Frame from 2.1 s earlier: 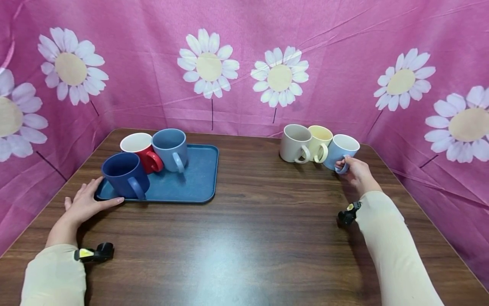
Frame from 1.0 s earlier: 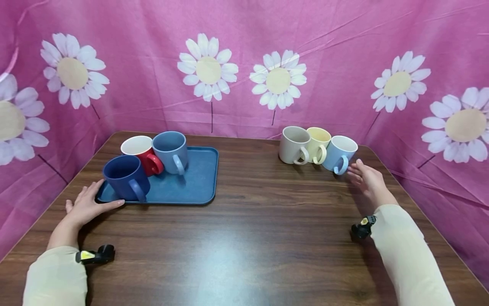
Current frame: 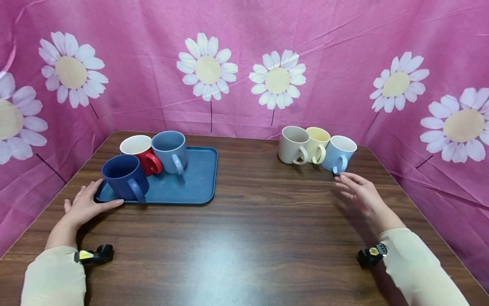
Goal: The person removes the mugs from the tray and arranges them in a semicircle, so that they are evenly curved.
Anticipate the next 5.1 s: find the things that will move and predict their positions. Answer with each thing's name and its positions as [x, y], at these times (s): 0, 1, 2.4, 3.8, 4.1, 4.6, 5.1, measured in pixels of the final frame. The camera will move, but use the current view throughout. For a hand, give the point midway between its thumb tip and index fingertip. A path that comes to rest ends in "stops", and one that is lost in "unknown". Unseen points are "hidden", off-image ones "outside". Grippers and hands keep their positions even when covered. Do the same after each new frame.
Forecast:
navy blue mug: [125, 177] [125, 177] [125, 177] [125, 177] [124, 176] [130, 177] [140, 176]
right hand: [348, 177] [303, 179] [219, 182] [136, 190] [133, 186] [143, 182] [154, 180]

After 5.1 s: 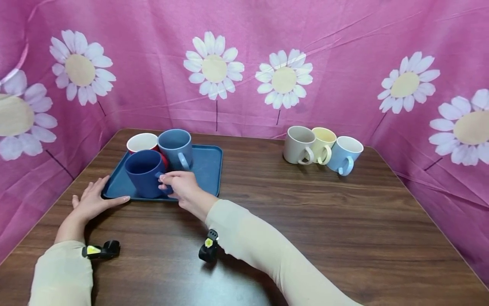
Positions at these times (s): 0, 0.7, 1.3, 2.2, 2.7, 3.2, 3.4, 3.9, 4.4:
navy blue mug: [147, 173] [177, 181] [232, 172] [269, 165] [277, 159] stops
right hand: [161, 178] [198, 186] [253, 179] [290, 174] [295, 167] stops

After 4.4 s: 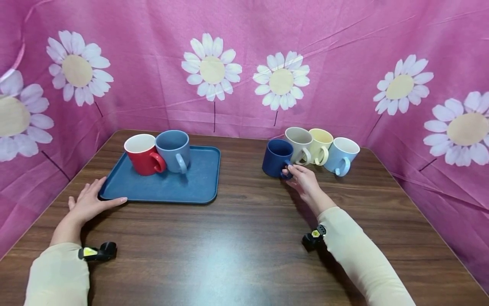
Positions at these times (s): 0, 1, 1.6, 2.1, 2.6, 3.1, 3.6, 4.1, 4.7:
large gray-blue mug: [173, 151] [173, 151] [173, 151] [173, 151] [173, 151] [173, 151] [173, 151] [173, 149] [180, 160]
right hand: [293, 167] [300, 178] [286, 185] [266, 185] [233, 175] [204, 167] [184, 163] [180, 162] [186, 171]

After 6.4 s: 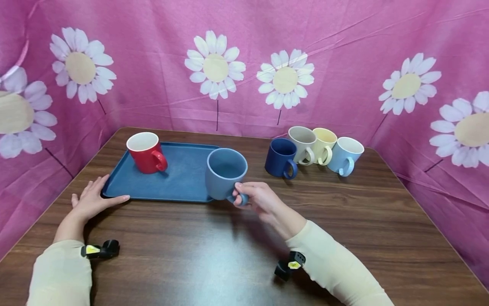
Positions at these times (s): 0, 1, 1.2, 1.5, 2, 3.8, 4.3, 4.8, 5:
large gray-blue mug: [226, 173] [287, 196] [296, 199] [320, 203] [357, 200] [379, 169] [375, 167] stops
right hand: [239, 189] [306, 219] [316, 221] [340, 225] [375, 219] [382, 173] [378, 170] stops

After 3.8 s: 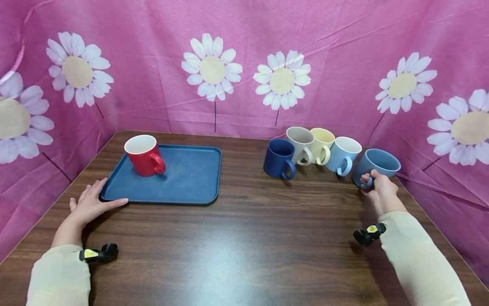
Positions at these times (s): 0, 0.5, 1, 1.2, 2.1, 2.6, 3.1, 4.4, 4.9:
right hand: [379, 172] [376, 170] [375, 168] [375, 168] [375, 174] [379, 184] [372, 189] [286, 175] [244, 168]

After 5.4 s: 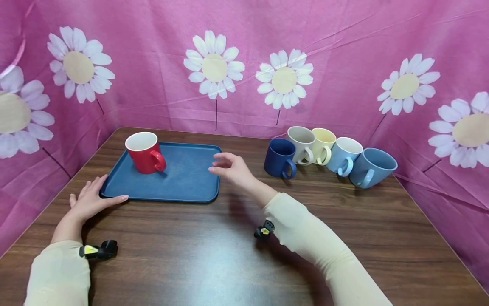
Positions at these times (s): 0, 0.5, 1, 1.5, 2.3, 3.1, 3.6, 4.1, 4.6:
red mug with white interior: [144, 152] [144, 152] [144, 152] [143, 152] [153, 158] [163, 167] [179, 164] [207, 167] [231, 179]
right hand: [214, 163] [189, 158] [169, 158] [163, 159] [163, 161] [174, 172] [190, 168] [222, 175] [250, 190]

